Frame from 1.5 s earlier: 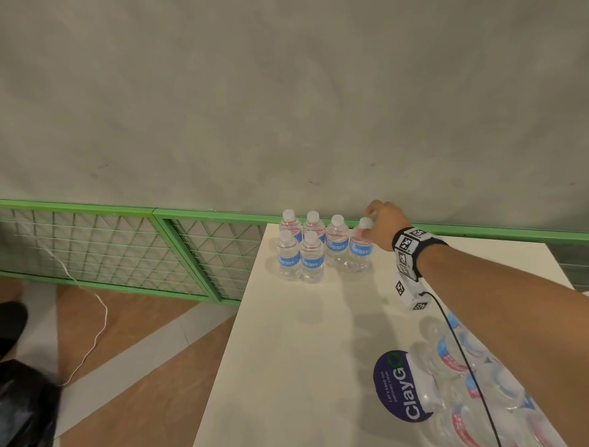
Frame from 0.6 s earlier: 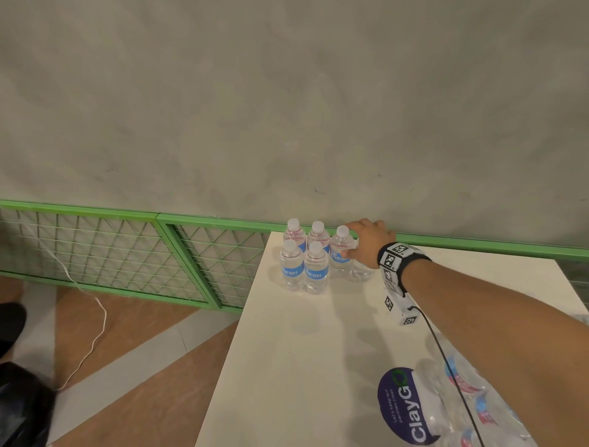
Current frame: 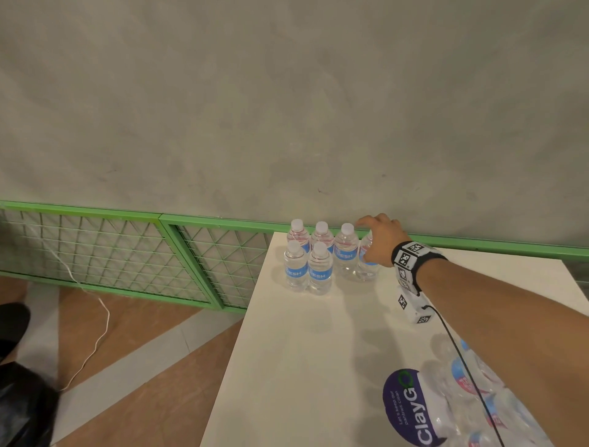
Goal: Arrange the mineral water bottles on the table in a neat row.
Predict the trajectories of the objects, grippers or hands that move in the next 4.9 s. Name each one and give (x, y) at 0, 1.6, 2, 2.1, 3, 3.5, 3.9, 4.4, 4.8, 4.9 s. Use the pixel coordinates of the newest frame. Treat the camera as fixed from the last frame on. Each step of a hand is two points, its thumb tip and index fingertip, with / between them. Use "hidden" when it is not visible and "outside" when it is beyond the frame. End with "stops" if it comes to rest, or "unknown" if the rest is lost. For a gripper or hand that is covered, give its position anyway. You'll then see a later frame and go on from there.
small clear water bottle: hidden outside outside outside (431, 386) (415, 287) (406, 273) (405, 262) (403, 257) (402, 256)
small clear water bottle: hidden outside outside outside (343, 360) (346, 314) stops

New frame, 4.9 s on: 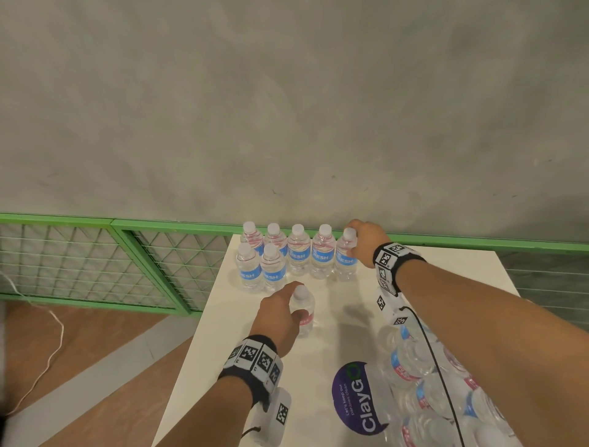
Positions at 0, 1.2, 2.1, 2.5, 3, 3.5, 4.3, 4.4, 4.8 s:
small clear water bottle: (303, 310) hidden hidden hidden hidden hidden (371, 253) stops

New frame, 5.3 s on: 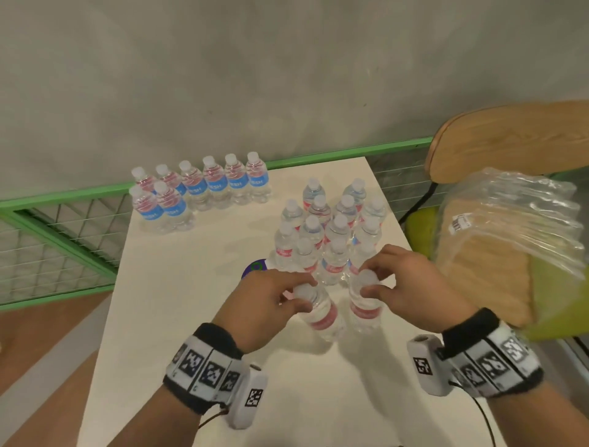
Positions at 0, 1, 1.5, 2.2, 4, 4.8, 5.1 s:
small clear water bottle: (365, 300) (214, 224) (196, 199) (197, 200) (190, 196) stops
small clear water bottle: (319, 311) (177, 272) (178, 273) (182, 270) hidden hidden hidden
left hand: (310, 304)/(318, 284) (156, 262)/(159, 247) (153, 262)/(156, 244) (157, 259)/(158, 241) unknown
right hand: (362, 293)/(360, 275) (202, 214)/(208, 209) (189, 192)/(188, 176) (198, 191)/(184, 179) unknown

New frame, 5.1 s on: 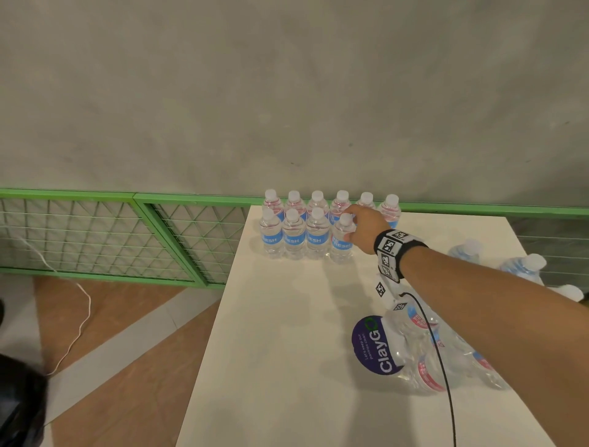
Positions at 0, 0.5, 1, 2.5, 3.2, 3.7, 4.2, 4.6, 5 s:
small clear water bottle: hidden hidden hidden outside outside (399, 279) (385, 254) (380, 254) (377, 248)
small clear water bottle: hidden hidden hidden (524, 360) (509, 301) (343, 270) (340, 281) (339, 274) (340, 273)

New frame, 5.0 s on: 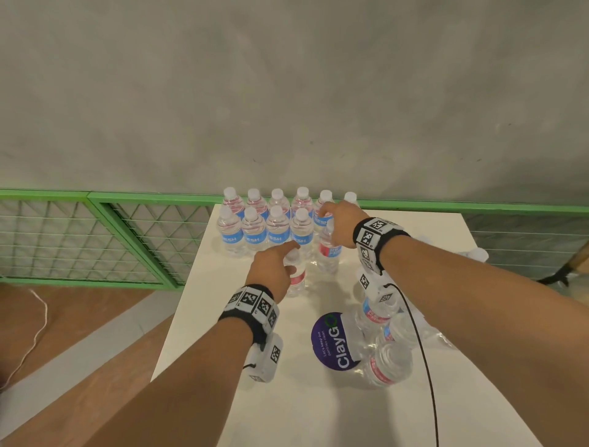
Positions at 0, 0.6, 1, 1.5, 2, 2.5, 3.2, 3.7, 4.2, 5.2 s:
small clear water bottle: (329, 245) (327, 239) (326, 234) stops
small clear water bottle: (295, 271) (295, 272) (295, 270) (294, 273) (295, 276) hidden hidden hidden hidden (350, 234)
left hand: (285, 265)/(297, 242) (283, 267)/(292, 240) (281, 273)/(293, 242) (280, 276)/(294, 248) (282, 275)/(269, 236) unknown
right hand: (329, 237)/(323, 214) (331, 240)/(332, 216) (330, 224)/(336, 214) (328, 233)/(332, 206) (302, 269)/(284, 264) unknown

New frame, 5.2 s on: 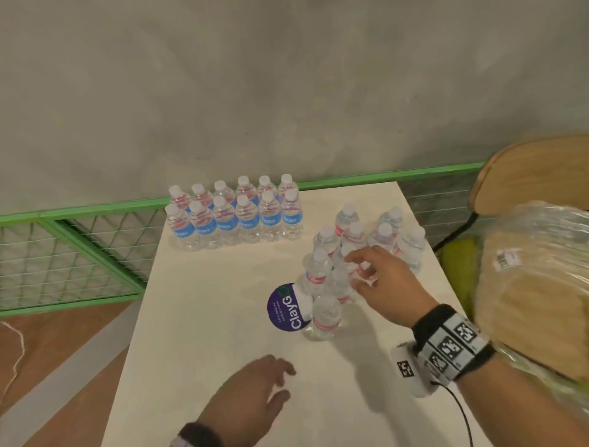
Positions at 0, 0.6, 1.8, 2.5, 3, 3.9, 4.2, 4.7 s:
small clear water bottle: (339, 285) (351, 296) (212, 249) (210, 244) (211, 245) hidden hidden hidden
small clear water bottle: (325, 316) (329, 316) (169, 261) (181, 251) (182, 245) stops

